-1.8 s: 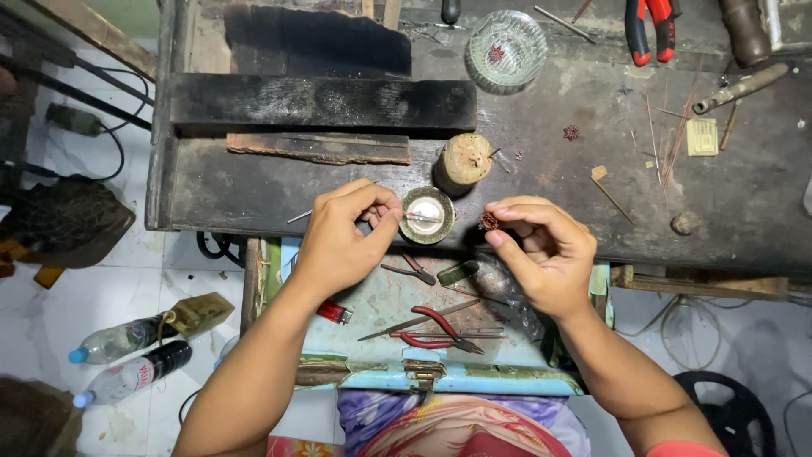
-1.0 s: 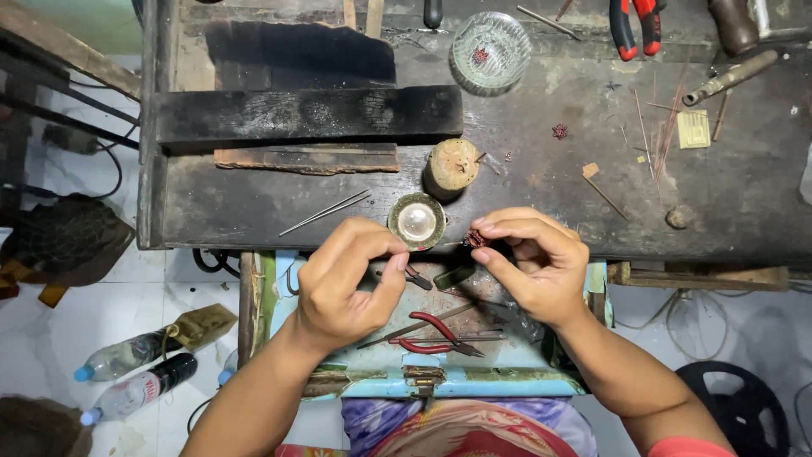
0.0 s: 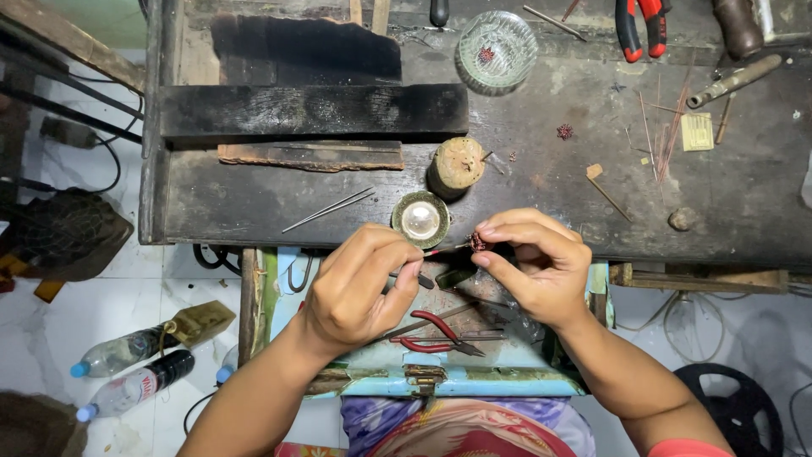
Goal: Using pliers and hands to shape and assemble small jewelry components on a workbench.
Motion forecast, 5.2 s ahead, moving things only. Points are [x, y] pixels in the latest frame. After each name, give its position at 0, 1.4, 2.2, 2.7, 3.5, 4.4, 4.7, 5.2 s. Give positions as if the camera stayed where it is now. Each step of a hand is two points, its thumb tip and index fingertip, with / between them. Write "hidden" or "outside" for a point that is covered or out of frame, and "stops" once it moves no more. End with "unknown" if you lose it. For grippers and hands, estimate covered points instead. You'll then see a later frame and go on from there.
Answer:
thin red-handled applicator brush: [439, 251] [409, 219] [412, 227] [431, 249] [434, 251] stops
left hand: [416, 257]/[420, 260] [390, 219]/[391, 221] [393, 228]/[394, 232] [404, 247]/[408, 252] [412, 253]/[416, 259] stops

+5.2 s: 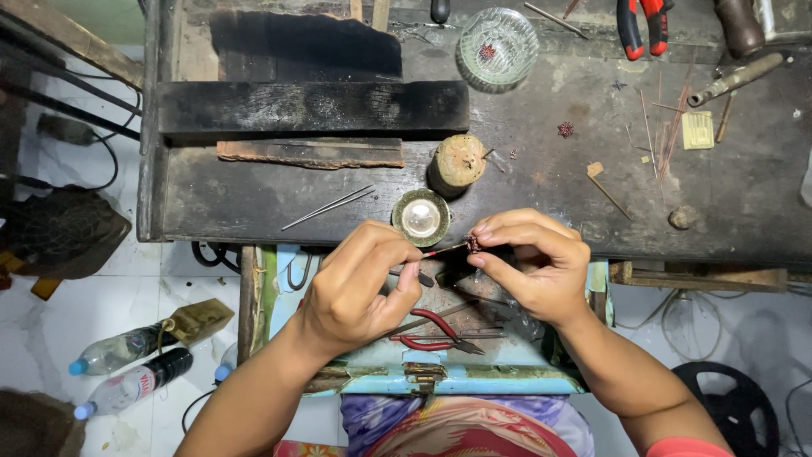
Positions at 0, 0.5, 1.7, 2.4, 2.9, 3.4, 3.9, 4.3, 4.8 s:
small copper filigree ornament: [475, 242] [474, 243] [481, 227] [478, 235] [475, 238] [475, 238] [475, 238] [479, 233] [468, 220]
thin red-handled applicator brush: [436, 253] [435, 252] [410, 220] [433, 248] [432, 247] [434, 246] [412, 244] [409, 220] [407, 219]
left hand: [413, 255]/[420, 261] [413, 255]/[417, 261] [391, 221]/[389, 225] [408, 248]/[412, 255] [415, 248]/[416, 253] [415, 249]/[417, 255] [398, 241]/[402, 248] [392, 218]/[391, 219] [461, 252]/[458, 246]
right hand: [470, 254]/[483, 243] [469, 254]/[482, 243] [478, 240]/[491, 224] [475, 245]/[487, 230] [469, 250]/[482, 235] [469, 251]/[481, 235] [471, 250]/[483, 234] [477, 244]/[487, 230] [483, 238]/[485, 223]

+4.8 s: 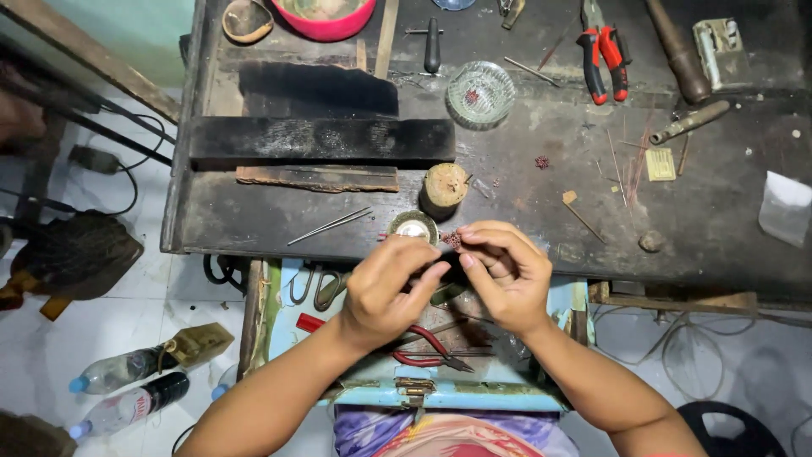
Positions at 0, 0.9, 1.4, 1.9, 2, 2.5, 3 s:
small copper filigree ornament: [452, 237] [386, 172] [397, 141] stops
left hand: [442, 262]/[440, 255] [386, 182]/[389, 180] [390, 147]/[394, 143] stops
right hand: [465, 253]/[467, 240] [448, 259]/[451, 237] [460, 250]/[462, 222] [461, 250]/[463, 222] [460, 249]/[462, 222] [460, 251]/[460, 223] [461, 262]/[461, 236]

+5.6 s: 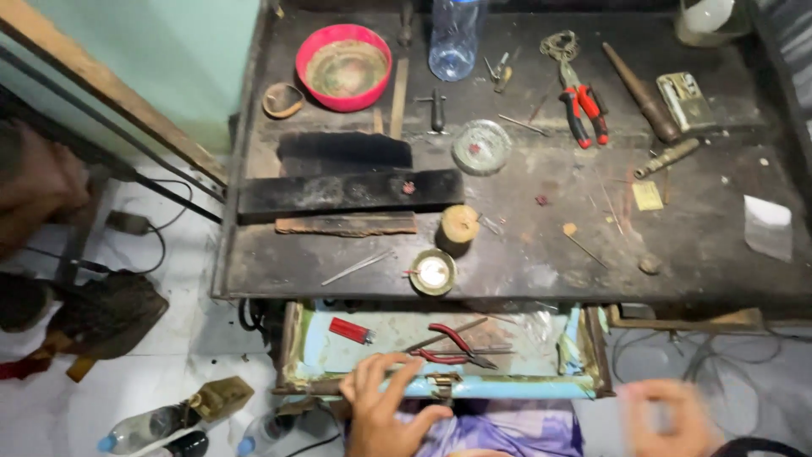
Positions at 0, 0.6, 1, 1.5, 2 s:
light blue workbench drawer: [441, 348] [437, 330] [433, 331] [448, 337] [448, 337]
gas soldering torch with hose: hidden hidden [71, 297] [217, 346] [367, 299]
left hand: [446, 399]/[415, 360] [213, 215]/[214, 207] [105, 319]/[116, 323] [272, 376]/[277, 369] [337, 315]/[356, 300]
right hand: [582, 399]/[582, 403] [397, 378]/[392, 370] [374, 391]/[355, 377] [312, 402]/[311, 379] [384, 335]/[367, 332]

